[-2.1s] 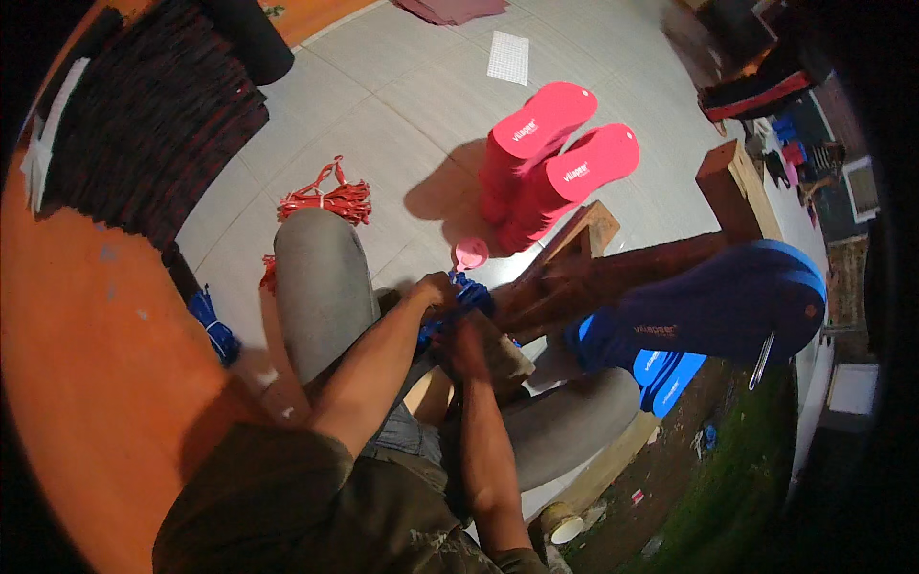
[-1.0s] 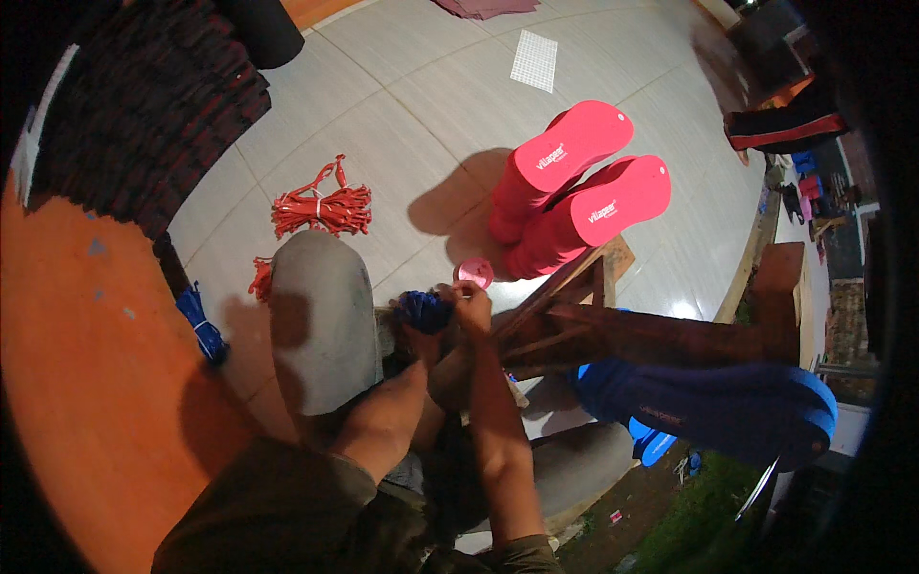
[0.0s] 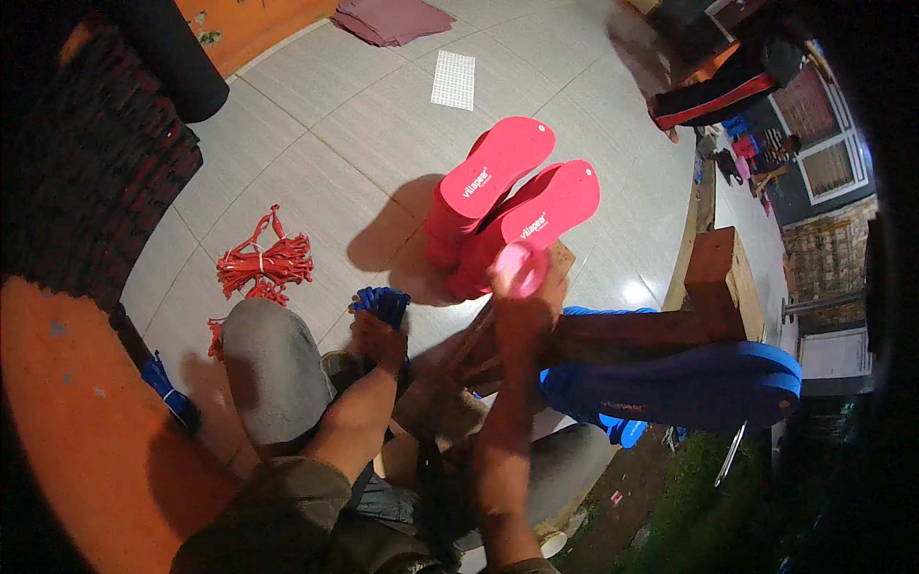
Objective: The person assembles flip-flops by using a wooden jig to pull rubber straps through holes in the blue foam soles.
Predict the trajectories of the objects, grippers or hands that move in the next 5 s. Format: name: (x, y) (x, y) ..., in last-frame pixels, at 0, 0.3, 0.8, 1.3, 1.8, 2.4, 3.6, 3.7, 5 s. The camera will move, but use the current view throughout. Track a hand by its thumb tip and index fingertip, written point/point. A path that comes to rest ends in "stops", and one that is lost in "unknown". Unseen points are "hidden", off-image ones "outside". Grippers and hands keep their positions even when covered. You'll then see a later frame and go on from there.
small pink plastic cup: (518, 267) (560, 224) (543, 229) stops
blue Y-shaped rubber strap: hidden hidden hidden hidden (431, 296) (447, 344) (471, 359) (476, 358) (484, 366)
blue Y-shaped rubber strap: hidden hidden hidden hidden (435, 303) (473, 350) (476, 366) (478, 364) (496, 363)
left hand: (401, 328)/(358, 309) (413, 321)/(374, 300) (403, 308)/(374, 297) (374, 306)/(364, 315) (388, 319)/(369, 321) (349, 288)/(357, 277) (458, 377)/(481, 356) (463, 385)/(478, 365) (495, 394)/(479, 363)
right hand: (492, 273)/(547, 251) (537, 229)/(593, 215) (536, 256)/(569, 253) (422, 347)/(431, 334) (435, 316)/(436, 308) (515, 370)/(512, 368) (513, 360)/(492, 367) (508, 355)/(499, 351) (505, 376)/(497, 361)

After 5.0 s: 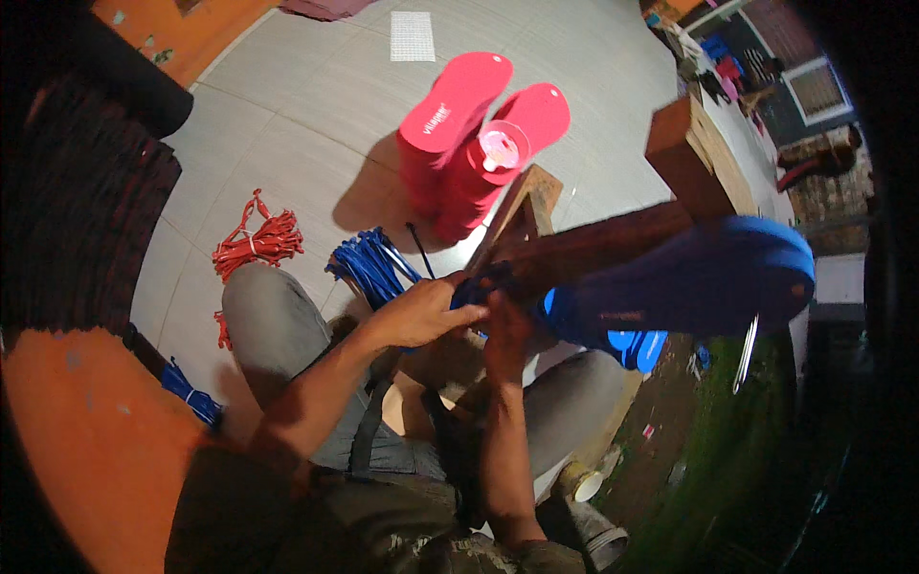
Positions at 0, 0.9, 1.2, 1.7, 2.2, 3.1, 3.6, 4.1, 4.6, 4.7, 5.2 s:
blue Y-shaped rubber strap: (470, 293) (448, 252) (474, 342) hidden hidden hidden hidden hidden hidden hidden (485, 339)
blue Y-shaped rubber strap: (481, 288) (503, 476) (523, 429) (491, 381) (527, 402) (510, 406) (512, 399) (505, 396) (491, 355) (466, 301) (447, 279)
left hand: (484, 318)/(465, 292) (458, 263)/(461, 253) (469, 355)/(463, 342) (499, 364)/(502, 360) (504, 409)/(501, 395) (531, 380)/(523, 392) (525, 373)/(522, 385) (491, 407)/(469, 402) (497, 373)/(493, 327) (479, 314)/(465, 294) (460, 304)/(438, 291)
right hand: (493, 300)/(482, 286) (533, 424)/(510, 435) (565, 381)/(540, 384) (570, 345)/(555, 337) (534, 394)/(521, 400) (563, 369)/(534, 378) (564, 364)/(532, 372) (531, 381)/(516, 370) (525, 340)/(523, 324) (520, 321)/(526, 307) (487, 340)/(509, 340)

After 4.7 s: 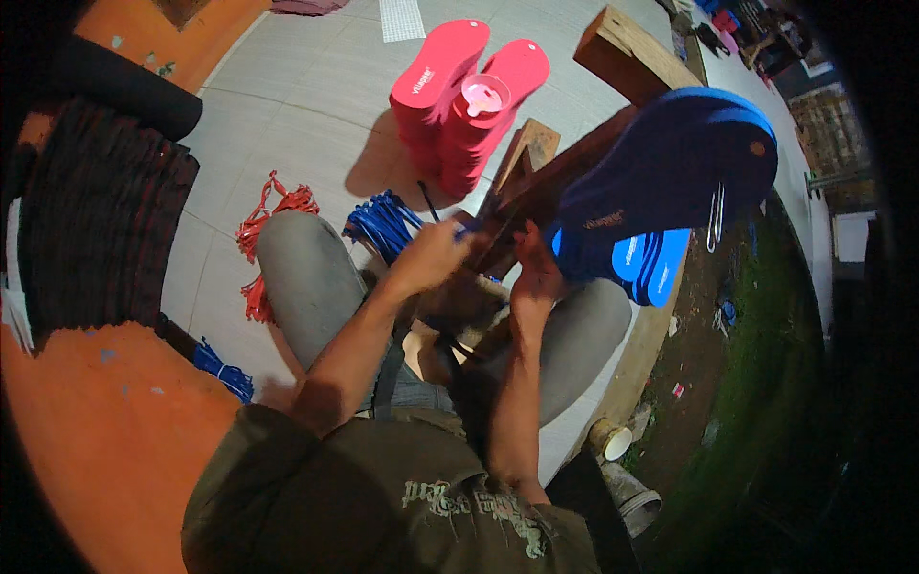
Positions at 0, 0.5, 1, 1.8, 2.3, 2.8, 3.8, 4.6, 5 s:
blue Y-shaped rubber strap: hidden (496, 284) (638, 324) (668, 328) (670, 240) (673, 264) (677, 314) (676, 306) (681, 301)
blue Y-shaped rubber strap: (464, 232) (454, 228) (485, 278) hidden hidden hidden hidden hidden hidden
blue foam flip-flop sole: (672, 175) (672, 175) (672, 175) (672, 175) (672, 175) (673, 186) (699, 213) (706, 219) (711, 212)
left hand: (477, 243)/(465, 230) (468, 251)/(448, 242) (478, 309)/(481, 289) (457, 287)/(460, 274) (453, 286)/(457, 270) (461, 291)/(466, 276) (713, 132)/(691, 142) (717, 155)/(688, 162) (723, 159)/(693, 158)
right hand: (517, 247)/(525, 238) (496, 281)/(519, 281) (670, 302)/(665, 281) (682, 244)/(658, 257) (695, 245)/(693, 234) (703, 185)/(718, 179) (747, 189)/(720, 174) (734, 189)/(712, 184) (738, 180)/(710, 177)

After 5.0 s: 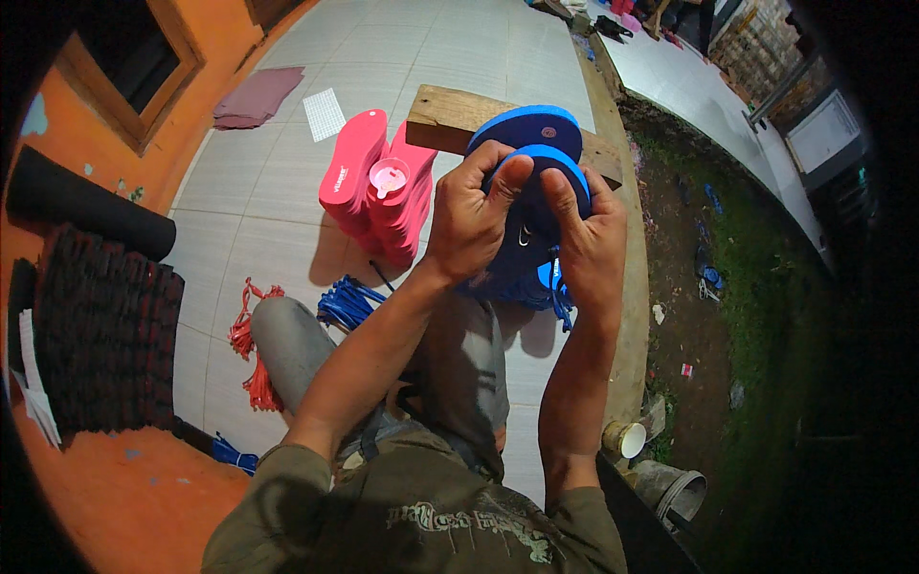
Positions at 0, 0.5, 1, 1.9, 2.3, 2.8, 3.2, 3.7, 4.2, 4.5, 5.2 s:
blue Y-shaped rubber strap: (556, 291) (502, 369) (466, 416) hidden hidden (453, 347) (475, 348) (465, 355) (480, 335) (461, 311) (482, 185)
blue foam flip-flop sole: (527, 212) (490, 362) (471, 369) (480, 315) (510, 220) (504, 214) (497, 226) (497, 226) (497, 226) (497, 226) (522, 201)
left hand: (525, 165)/(521, 172) (480, 310)/(476, 296) (415, 373)/(413, 359) (473, 381)/(492, 357) (491, 342)/(505, 309) (460, 295)/(443, 292) (457, 355)/(456, 351) (447, 364)/(445, 371) (449, 394)/(463, 375) (327, 323)/(360, 307) (506, 185)/(493, 147)
right hand: (548, 173)/(541, 180) (486, 336)/(513, 312) (539, 341)/(537, 331) (510, 377)/(510, 345) (533, 336)/(532, 310) (474, 301)/(480, 298) (470, 378)/(473, 357) (459, 401)/(454, 379) (501, 392)/(513, 373) (555, 377)/(567, 357) (511, 256)/(505, 259)

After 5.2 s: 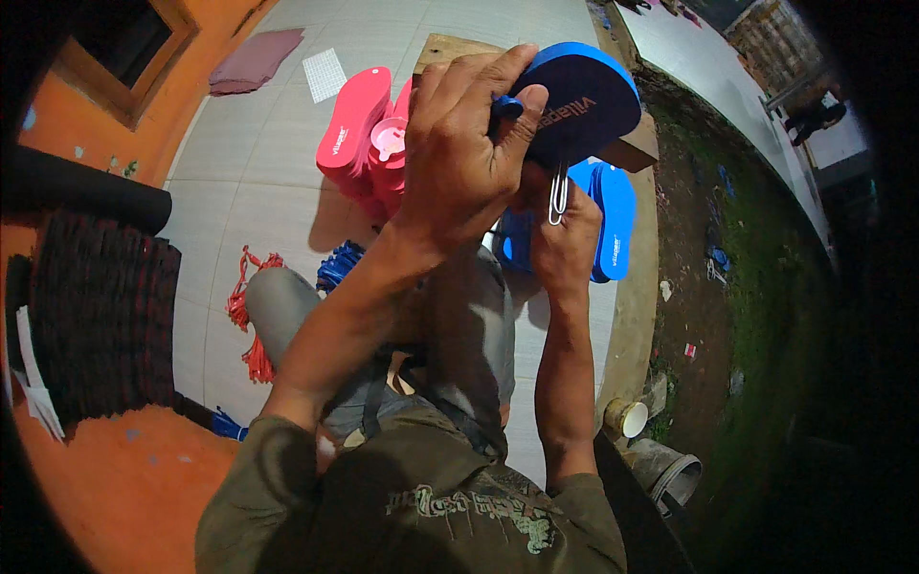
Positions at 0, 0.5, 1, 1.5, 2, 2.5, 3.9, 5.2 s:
blue Y-shaped rubber strap: (505, 109) (561, 221) (541, 215) (472, 138) (562, 245) (628, 349) (470, 297) (520, 338)
blue foam flip-flop sole: (553, 122) (559, 136) (550, 139) (534, 176) (505, 356) (548, 381) (582, 227) (598, 258)
left hand: (540, 95)/(522, 59) (602, 121)/(560, 91) (609, 117)/(558, 96) (558, 135)/(554, 133) (492, 416)/(485, 374) (512, 388)/(524, 347) (466, 246)/(468, 249) (545, 228)/(508, 179)
right hand: (535, 190)/(526, 194) (577, 248)/(523, 236) (558, 206)/(529, 239) (587, 166)/(575, 148) (499, 392)/(516, 356) (552, 389)/(575, 381) (589, 221)/(617, 197) (588, 262)/(606, 225)

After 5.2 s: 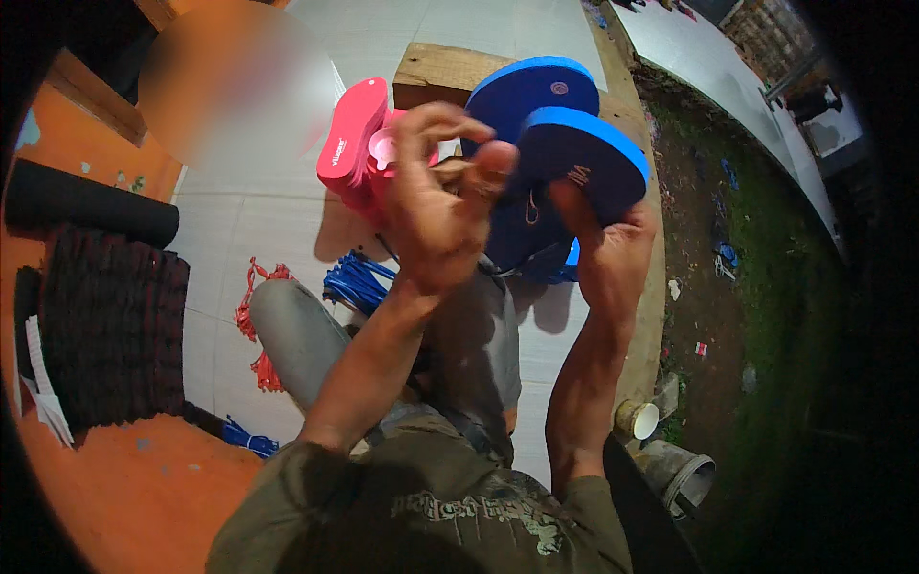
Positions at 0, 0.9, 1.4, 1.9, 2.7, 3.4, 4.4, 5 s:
blue Y-shaped rubber strap: (498, 270) (456, 320) (443, 335) (402, 303) (442, 319) hidden hidden hidden
blue Y-shaped rubber strap: hidden hidden hidden hidden (451, 311) (416, 293) (526, 203) (328, 228)
blue foam flip-flop sole: (566, 184) (473, 308) (437, 321) (394, 283) (432, 317) (399, 332) stops
blue foam flip-flop sole: (517, 95) (517, 95) (517, 95) (517, 95) (517, 95) (517, 95) (505, 124) (507, 125)
left hand: (499, 143)/(466, 113) (445, 299)/(423, 276) (457, 375)/(442, 368) (330, 296)/(350, 288) (404, 296)/(403, 287) (365, 271)/(376, 274) (492, 232)/(507, 208) (495, 211)/(506, 189)
right hand: (556, 187)/(571, 153) (492, 303)/(497, 283) (483, 301)/(481, 296) (486, 256)/(476, 237) (445, 326)/(445, 306) (468, 317)/(460, 307) (570, 87)/(582, 79) (539, 104)/(548, 99)

